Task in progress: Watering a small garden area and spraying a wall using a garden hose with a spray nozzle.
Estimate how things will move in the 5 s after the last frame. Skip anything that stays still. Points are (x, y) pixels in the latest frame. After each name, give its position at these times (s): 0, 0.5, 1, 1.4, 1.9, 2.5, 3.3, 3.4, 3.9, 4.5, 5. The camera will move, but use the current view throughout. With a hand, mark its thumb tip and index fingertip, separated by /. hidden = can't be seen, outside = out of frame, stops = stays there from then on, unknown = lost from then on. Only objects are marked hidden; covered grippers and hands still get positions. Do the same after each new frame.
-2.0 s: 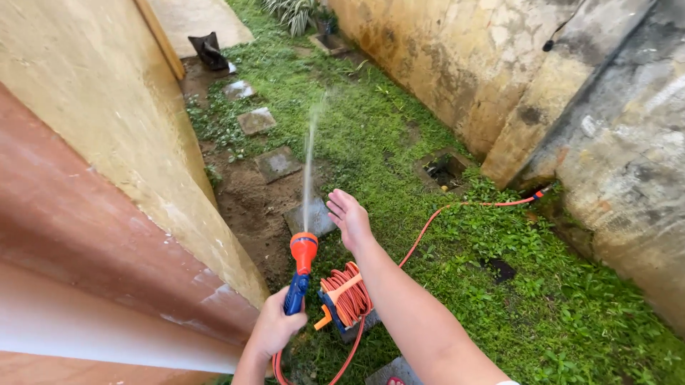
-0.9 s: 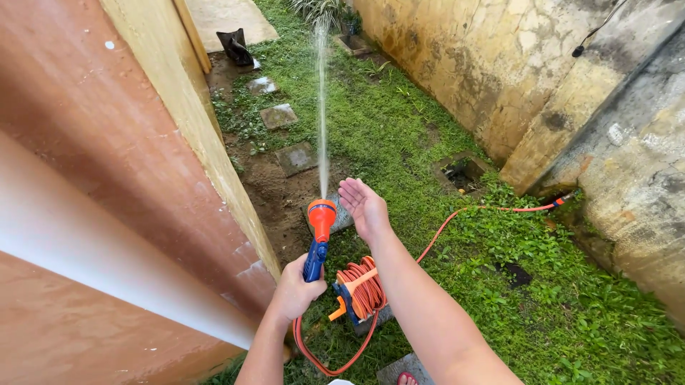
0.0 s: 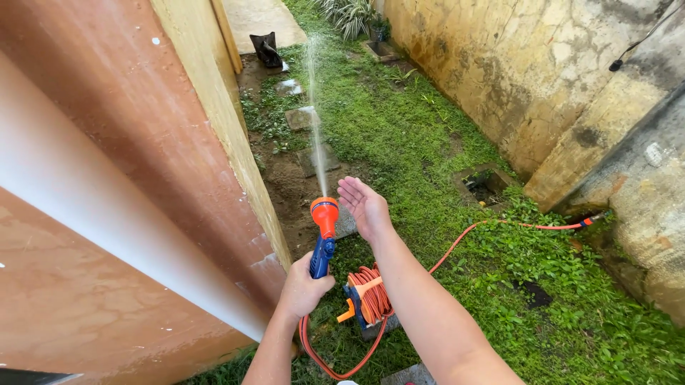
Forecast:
orange and blue hose spray nozzle: (325, 237) (319, 243) (303, 235) (306, 233) (316, 227) (336, 231) (341, 240) (344, 244) (337, 247) (334, 255) (329, 255)
left hand: (330, 281)/(321, 275) (326, 286)/(311, 281) (317, 277)/(297, 277) (318, 276)/(300, 274) (326, 273)/(320, 271) (341, 277)/(338, 271) (348, 284)/(333, 280) (347, 288)/(334, 282) (342, 290)/(328, 286) (342, 298)/(329, 294) (337, 299)/(320, 295)
right hand: (356, 181)/(344, 179) (350, 181)/(339, 179) (346, 182)/(334, 180) (348, 184)/(337, 183) (357, 183)/(347, 181) (373, 184)/(363, 183) (371, 190)/(361, 187) (371, 192)/(360, 189) (362, 193)/(352, 191) (345, 185)/(336, 189) (343, 184)/(332, 187)

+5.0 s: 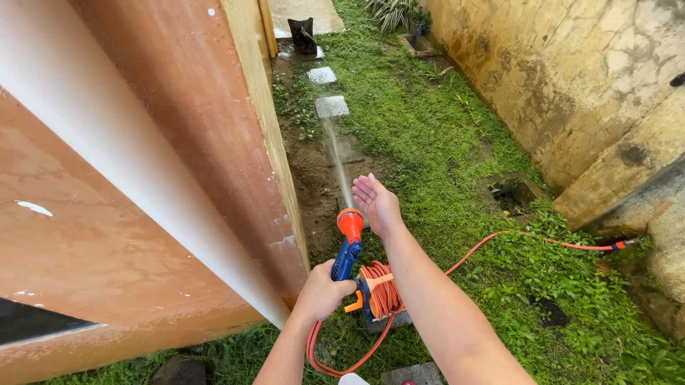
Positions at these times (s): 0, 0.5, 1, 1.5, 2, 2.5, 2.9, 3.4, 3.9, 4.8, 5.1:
orange and blue hose spray nozzle: (350, 244) (360, 239) (355, 255) (362, 254) (354, 281) (355, 289) (350, 295) (352, 273) (354, 273) (358, 246) (373, 253)
left hand: (352, 287)/(336, 281) (360, 286)/(345, 277) (353, 297)/(344, 289) (360, 294)/(355, 290) (347, 313)/(341, 308) (346, 316)/(338, 311) (344, 324)/(341, 325) (349, 309)/(345, 309) (347, 311)/(344, 311) (354, 290)/(351, 287) (366, 297)/(365, 293)
right hand: (370, 175)/(359, 178) (381, 172)/(368, 176) (382, 176)/(373, 177) (400, 183)/(389, 183) (401, 197)/(392, 197) (419, 208)/(410, 206) (423, 212)/(415, 211) (417, 209)/(409, 208) (395, 205)/(389, 206) (392, 199)/(385, 201) (398, 194)/(391, 197)

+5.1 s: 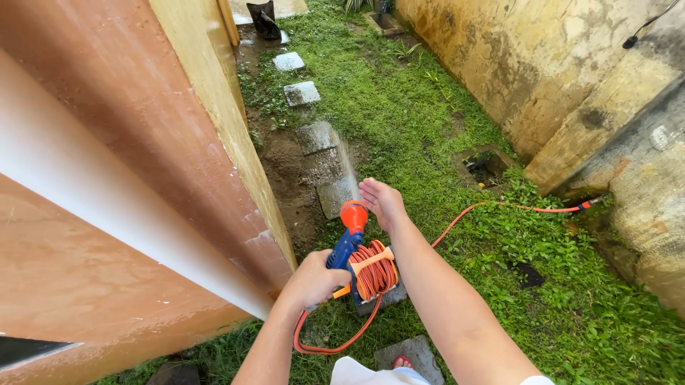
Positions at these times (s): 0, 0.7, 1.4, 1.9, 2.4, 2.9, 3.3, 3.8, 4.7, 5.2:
orange and blue hose spray nozzle: (349, 237) (353, 241) (351, 225) (358, 229) (366, 210) (354, 195) (342, 189) (335, 184) (334, 185) (334, 191)
left hand: (345, 282)/(344, 277) (349, 286)/(339, 276) (352, 273)/(337, 264) (354, 278)/(339, 267) (358, 260)/(358, 253) (354, 249)/(355, 243) (346, 242)/(349, 236) (341, 237)/(345, 229) (340, 237)/(344, 226) (337, 243)/(343, 232)
right hand: (370, 176)/(365, 180) (376, 175)/(368, 178) (378, 170)/(371, 171) (383, 173)/(377, 173) (398, 173)/(391, 173) (404, 174)/(396, 174) stops

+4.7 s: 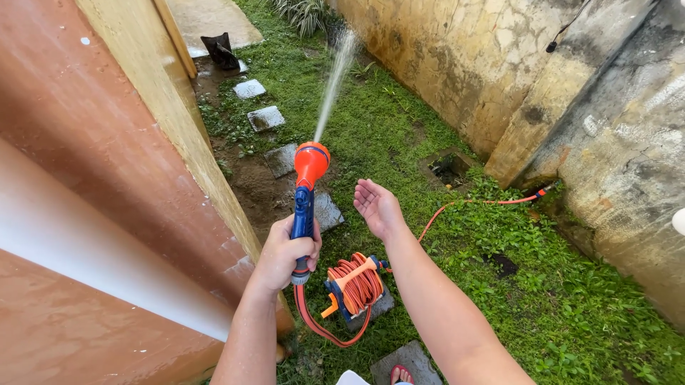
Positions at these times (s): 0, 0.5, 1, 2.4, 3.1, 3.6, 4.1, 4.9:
orange and blue hose spray nozzle: (305, 200) (306, 205) (337, 235) (321, 206) (279, 188) (277, 185) (283, 192) outside
left hand: (316, 249)/(319, 238) (314, 255)/(319, 244) (331, 282)/(336, 274) (322, 255)/(328, 244) (297, 234)/(299, 221) (299, 230)/(299, 217) (304, 236)/(304, 224) outside
right hand: (369, 179)/(360, 181) (370, 179)/(361, 179) (385, 188)/(376, 187) (419, 193)/(408, 190) (416, 192)/(405, 189) (419, 191)/(408, 189) (419, 196)/(409, 194) (471, 365)/(469, 363)

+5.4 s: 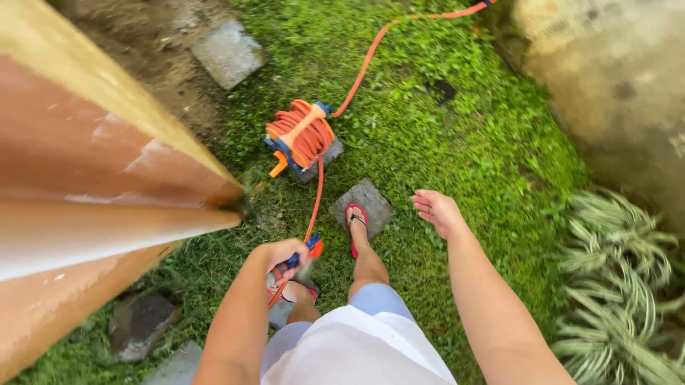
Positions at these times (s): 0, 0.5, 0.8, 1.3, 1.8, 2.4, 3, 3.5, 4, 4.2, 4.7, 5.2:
orange and blue hose spray nozzle: (296, 259) (271, 289) (277, 287) (285, 261) (328, 217) (310, 190) (357, 52) (400, 62) (392, 86) (389, 91) (368, 79) (327, 91)
left hand: (304, 264)/(298, 269) (276, 294)/(272, 302) (288, 288)/(284, 296) (292, 270)/(290, 276) (330, 239)/(322, 239) (315, 238)/(302, 230) (377, 98)/(364, 93) (341, 36)/(336, 19) (292, 10)/(292, 9) (282, 59)/(283, 51) (228, 83)/(241, 115) (217, 160)/(228, 179)
right hand: (422, 192)/(418, 192) (380, 128)/(376, 132) (386, 111)/(381, 116) (422, 122)/(417, 128) (429, 158)/(422, 162) (313, 62)/(303, 68) (345, 41)/(326, 45) (381, 48)/(380, 72) (373, 90)/(388, 105) (371, 96)/(383, 107) (349, 83)/(361, 95) (313, 105)/(331, 115)

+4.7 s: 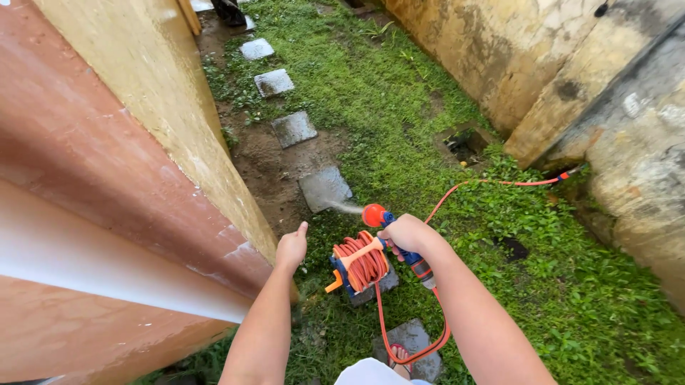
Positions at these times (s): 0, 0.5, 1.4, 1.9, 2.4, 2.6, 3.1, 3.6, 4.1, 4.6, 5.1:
orange and blue hose spray nozzle: (396, 238) (367, 241) (381, 172) (393, 145) (398, 122) (401, 114) (404, 128) (417, 109) (424, 109) (428, 123) (419, 158)
left hand: (304, 222)/(307, 243) (281, 272)/(284, 288) (280, 276)/(285, 285) (283, 277)/(291, 285) (290, 264)/(296, 272) (296, 254)/(302, 263) (301, 258)/(308, 266) (301, 259)/(307, 268) (305, 255)/(311, 264) stops
right hand: (381, 239)/(389, 249) (354, 249)/(366, 258) (365, 170)/(373, 181) (376, 145)/(381, 157) (379, 121)/(383, 133) (383, 112)/(387, 126) (385, 125)/(389, 137) (398, 107)/(401, 122) (404, 109)/(407, 124) (409, 120)/(412, 133) (402, 153)/(405, 163)

